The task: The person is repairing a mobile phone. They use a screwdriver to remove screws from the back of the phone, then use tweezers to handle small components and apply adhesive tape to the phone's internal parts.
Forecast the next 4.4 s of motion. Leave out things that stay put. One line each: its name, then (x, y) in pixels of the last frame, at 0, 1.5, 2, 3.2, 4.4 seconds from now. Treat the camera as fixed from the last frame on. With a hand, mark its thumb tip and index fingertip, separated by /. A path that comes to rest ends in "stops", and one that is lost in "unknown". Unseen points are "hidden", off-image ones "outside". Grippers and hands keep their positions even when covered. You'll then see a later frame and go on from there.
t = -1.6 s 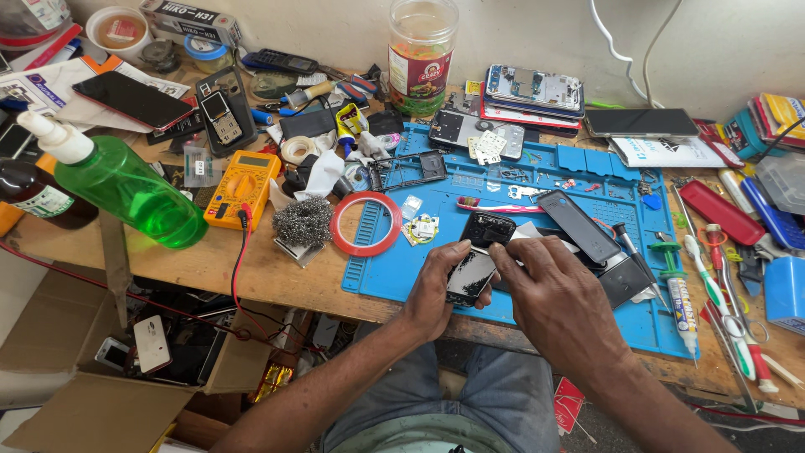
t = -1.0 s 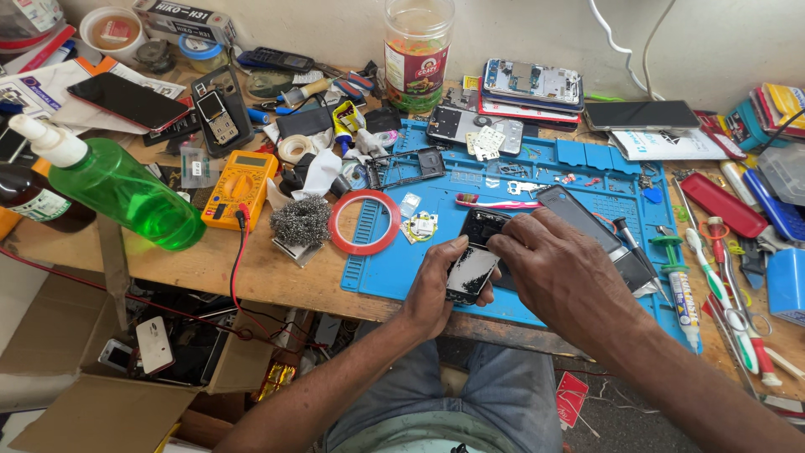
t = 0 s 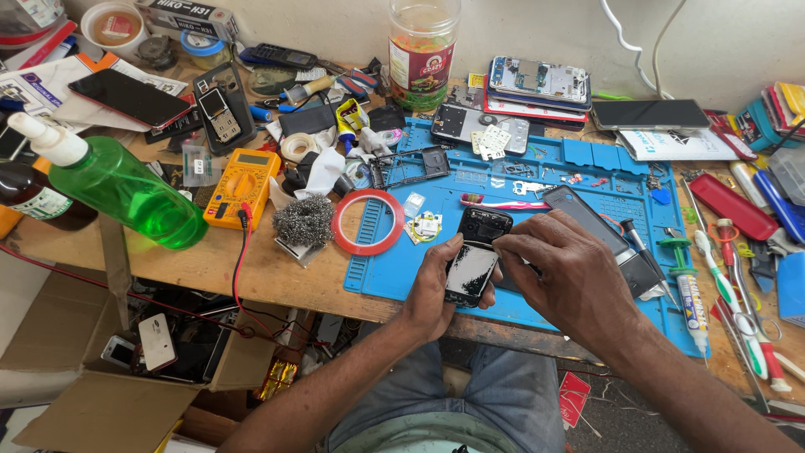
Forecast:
small thin metal strip tool: (481, 244) (476, 242) hidden hidden (504, 252)
right hand: (504, 260)/(501, 244) (502, 279)/(488, 245) (501, 282)/(488, 249) (504, 266)/(501, 251) (517, 271)/(524, 257)

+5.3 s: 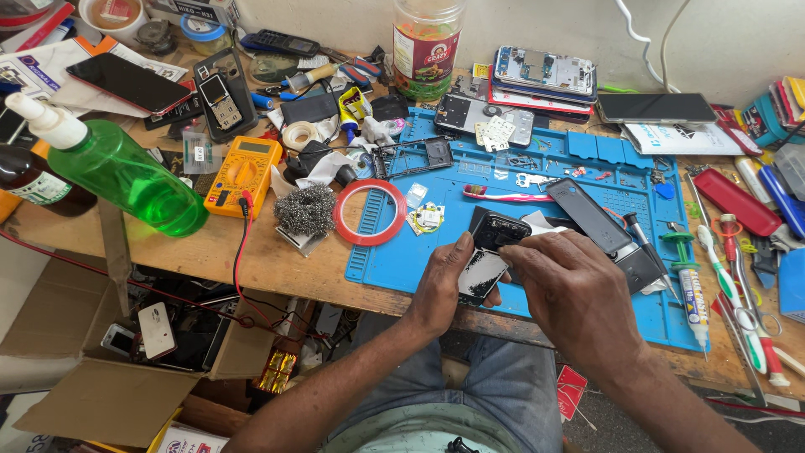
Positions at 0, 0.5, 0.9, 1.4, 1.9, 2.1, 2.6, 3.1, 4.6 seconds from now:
right hand: (515, 270)/(505, 251) (503, 268)/(510, 258) (510, 265)/(506, 246) (504, 259)/(499, 247) (504, 258)/(493, 241) (503, 259)/(492, 242) (506, 257)/(494, 242) (493, 261)/(496, 245) (499, 264)/(501, 256)

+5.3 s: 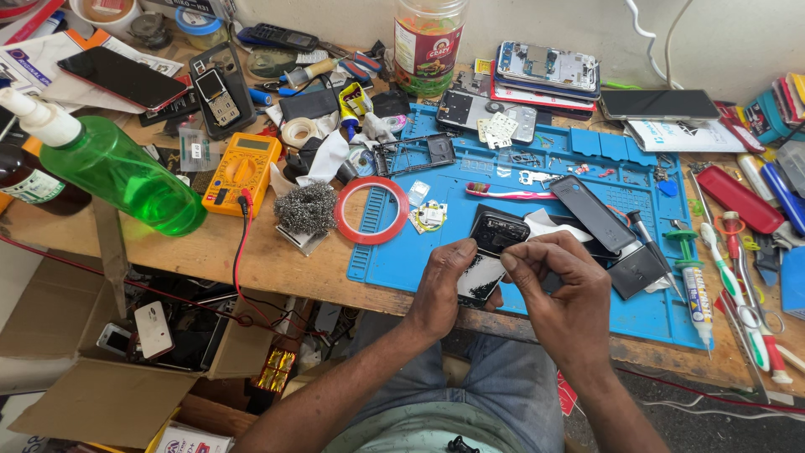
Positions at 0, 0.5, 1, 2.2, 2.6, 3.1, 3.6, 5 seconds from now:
opened black phone with silver plate: (488, 257) (487, 258) (489, 258) (498, 235) (504, 239) (504, 237) (510, 236) (510, 241)
small thin metal strip tool: (491, 254) (488, 252) hidden (515, 209) (525, 188) (518, 202) (539, 182) hidden
left hand: (465, 241)/(501, 267) (466, 240)/(496, 271) (474, 244)/(499, 271) (476, 231)/(497, 208) (487, 225)/(514, 210) (483, 220)/(511, 211) (494, 219)/(520, 219) (508, 238)/(527, 228)
right hand: (504, 262)/(506, 253) (503, 271)/(502, 252) (503, 271)/(502, 255) (526, 251)/(521, 223) (522, 248)/(527, 205) (523, 253)/(522, 213) (526, 251)/(539, 191) (520, 258)/(521, 241)

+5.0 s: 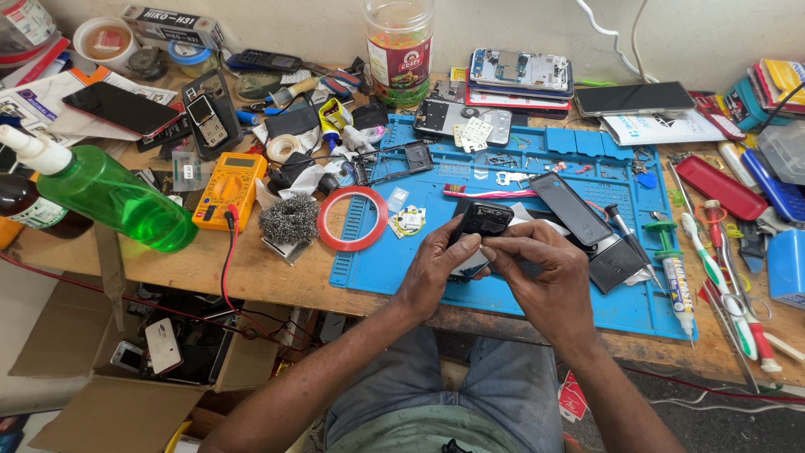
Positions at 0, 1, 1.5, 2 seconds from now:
opened black phone with silver plate: (475, 240) (470, 241) (466, 238) (457, 243)
left hand: (470, 237)/(493, 227) (439, 218)/(485, 237) (444, 213)/(468, 213) (446, 259)/(446, 234)

